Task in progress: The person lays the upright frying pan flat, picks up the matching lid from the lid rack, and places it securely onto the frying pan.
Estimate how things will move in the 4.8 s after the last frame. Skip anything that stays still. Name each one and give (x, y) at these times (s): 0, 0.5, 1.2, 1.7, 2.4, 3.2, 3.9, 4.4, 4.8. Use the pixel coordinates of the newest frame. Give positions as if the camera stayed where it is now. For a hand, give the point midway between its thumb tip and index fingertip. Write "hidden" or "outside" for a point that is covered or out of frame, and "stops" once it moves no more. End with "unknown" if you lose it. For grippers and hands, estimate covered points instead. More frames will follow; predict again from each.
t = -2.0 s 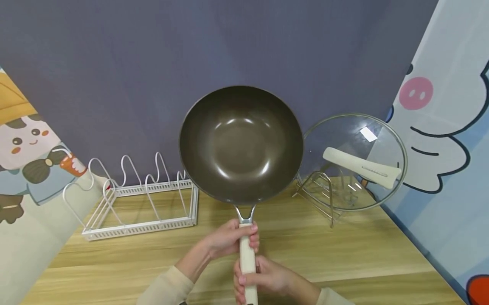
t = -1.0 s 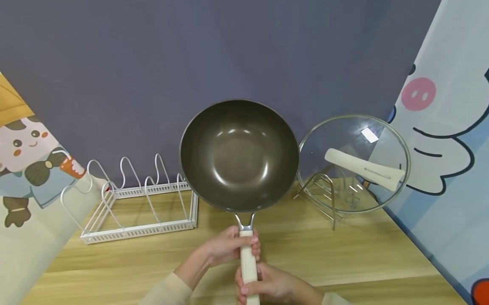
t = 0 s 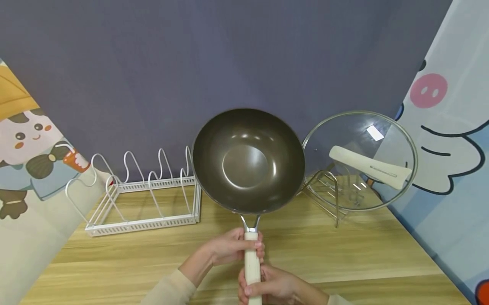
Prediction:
dark frying pan with cream handle: (249, 161) (249, 165) (248, 176) (247, 180) (249, 188) (250, 190) stops

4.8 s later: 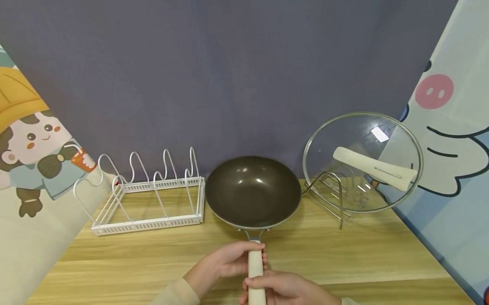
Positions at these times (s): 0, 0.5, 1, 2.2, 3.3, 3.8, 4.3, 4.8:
left hand: (266, 252) (265, 251) (265, 252) (264, 272) (251, 271) (242, 275) stops
right hand: (249, 287) (248, 286) (251, 285) (301, 220) (305, 191) stops

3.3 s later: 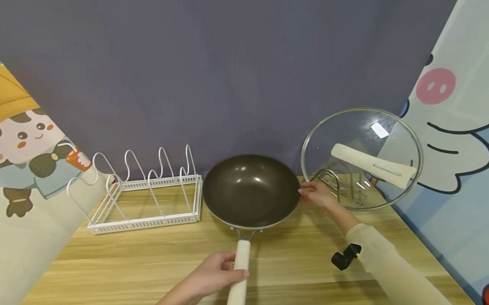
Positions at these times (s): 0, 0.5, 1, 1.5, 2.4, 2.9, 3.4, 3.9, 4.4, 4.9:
left hand: (247, 271) (237, 275) (235, 274) (235, 274) (213, 266) (207, 264) (199, 259) (192, 253) (188, 247) (186, 246)

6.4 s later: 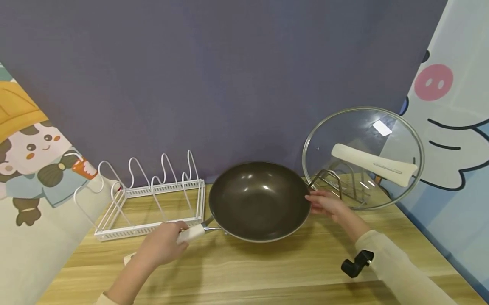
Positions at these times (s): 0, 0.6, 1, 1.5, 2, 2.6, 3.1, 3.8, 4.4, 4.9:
dark frying pan with cream handle: (260, 202) (260, 202) (260, 203) (260, 203) (258, 204) (258, 206) (258, 206) (258, 208) stops
left hand: (189, 240) (193, 236) (193, 235) (190, 236) (189, 237) (185, 236) (183, 230) (182, 227) stops
right hand: (310, 196) (309, 189) (309, 190) (309, 192) (309, 192) (308, 197) (310, 202) (310, 207) (311, 211) (311, 212)

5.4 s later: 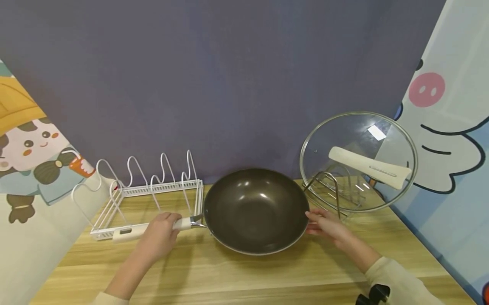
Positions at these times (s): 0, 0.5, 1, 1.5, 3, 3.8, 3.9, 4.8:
left hand: (180, 226) (182, 225) (198, 215) (213, 208) (255, 184) (282, 176) (286, 176) (315, 176)
right hand: (308, 217) (312, 217) (317, 216) (322, 213) (341, 185) (365, 165) (370, 163) (379, 165)

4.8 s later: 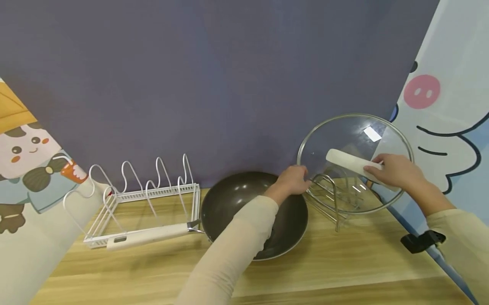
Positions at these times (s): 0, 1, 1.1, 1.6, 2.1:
left hand: (313, 178) (324, 178) (325, 179) (325, 175) (325, 172)
right hand: (375, 166) (366, 165) (366, 166) (365, 169) (365, 171)

